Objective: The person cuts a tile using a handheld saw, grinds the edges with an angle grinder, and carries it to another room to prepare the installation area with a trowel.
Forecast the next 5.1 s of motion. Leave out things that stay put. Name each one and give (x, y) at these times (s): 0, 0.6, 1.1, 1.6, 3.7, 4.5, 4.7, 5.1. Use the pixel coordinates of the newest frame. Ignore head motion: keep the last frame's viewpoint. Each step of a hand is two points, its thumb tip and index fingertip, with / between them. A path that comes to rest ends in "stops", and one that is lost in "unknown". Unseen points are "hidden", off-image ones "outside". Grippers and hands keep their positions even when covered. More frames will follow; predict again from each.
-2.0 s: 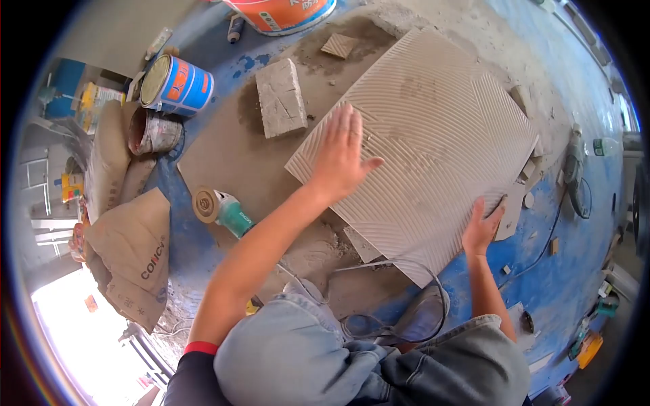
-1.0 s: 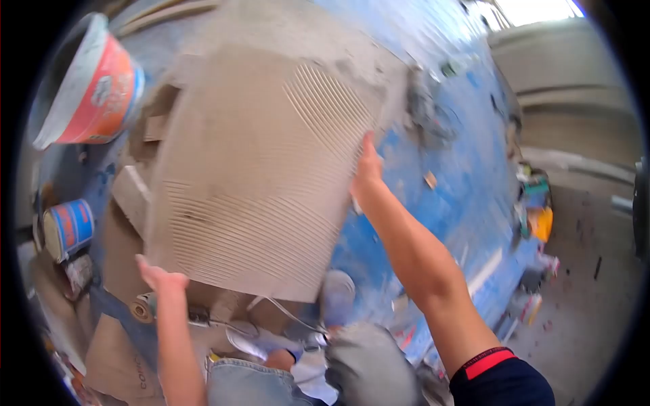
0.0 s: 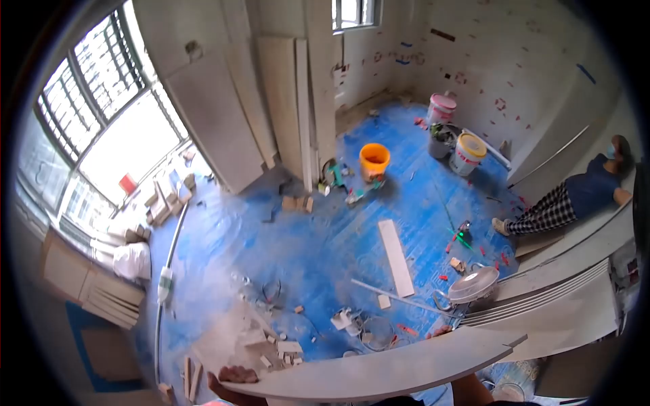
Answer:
large ribbed tile: (381, 374) (354, 288) (346, 190) (415, 166) (398, 114) (404, 113) stops
white bucket with pink lid: (441, 109) (441, 109) (441, 109) (441, 109) (447, 123) (445, 117) (440, 110) (418, 110)
left hand: (209, 372)/(235, 380) (211, 211)/(231, 227) (256, 58)/(269, 71) (389, 73)/(386, 89) (378, 92)/(376, 95) (376, 93)/(377, 98) stops
right hand: (440, 328)/(434, 332) (439, 273)/(434, 275) (418, 227)/(417, 225) (460, 198)/(449, 187) (459, 111)/(454, 118) (446, 99)/(448, 100) (438, 86)/(439, 86) (421, 75)/(425, 73)

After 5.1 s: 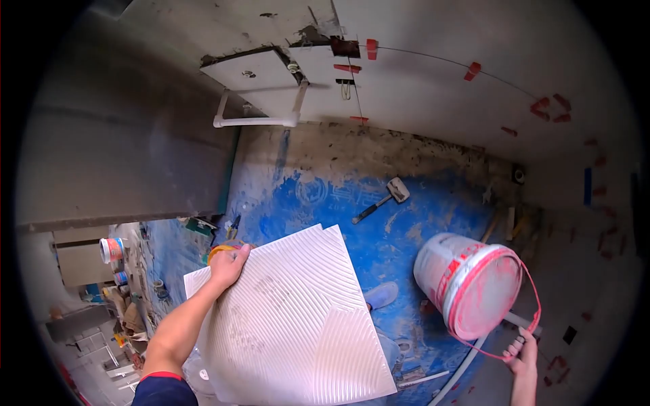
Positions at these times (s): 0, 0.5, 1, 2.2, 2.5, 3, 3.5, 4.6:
large ribbed tile: (289, 323) (293, 320) (370, 288) (445, 241) stops
white bucket with pink lid: (469, 284) (435, 230) stops
left hand: (246, 247)/(238, 261) (256, 245)/(248, 256) (422, 224)/(388, 221) (301, 312)/(313, 293) (246, 259)/(255, 242) (229, 253)/(240, 251) (291, 228)/(299, 223) unknown
right hand: (522, 327)/(525, 341) (452, 325)/(437, 331) (428, 354)/(414, 356) (406, 356)/(403, 363) (347, 332)/(349, 338) (334, 314)/(339, 320) (409, 289)/(414, 294) unknown

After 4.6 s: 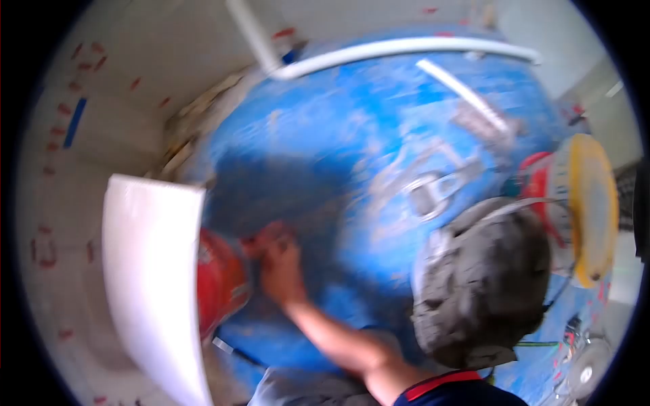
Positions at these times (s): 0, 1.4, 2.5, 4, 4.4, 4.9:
small red tile spacers: hidden hidden hidden (225, 391) (221, 395) outside

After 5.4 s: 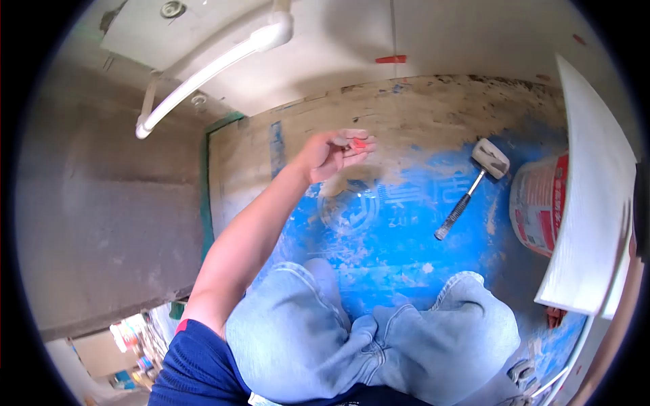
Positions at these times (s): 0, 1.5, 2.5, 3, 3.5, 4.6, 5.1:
trowel with green handle: hidden outside (413, 294) (386, 165) (298, 137) (271, 129) (272, 126)
small red tile spacers: (357, 145) hidden (336, 164) (285, 170) hidden hidden hidden
left hand: (349, 139)/(363, 134) (408, 143)/(413, 150) (335, 153)/(340, 155) (280, 159)/(288, 154) (226, 103)/(225, 111) (191, 79)/(198, 83) (190, 78)/(195, 86)
right hand: (637, 190)/(635, 187) outside (465, 349)/(463, 354) (399, 198)/(409, 203) (306, 148)/(310, 154) (280, 129)/(289, 129) (283, 125)/(291, 127)

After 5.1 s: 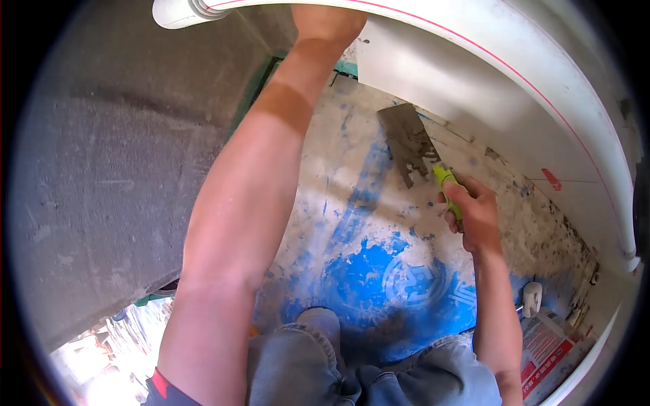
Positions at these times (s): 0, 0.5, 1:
right hand: (449, 184)/(443, 179) (462, 172)/(453, 172) (446, 181)/(440, 179)

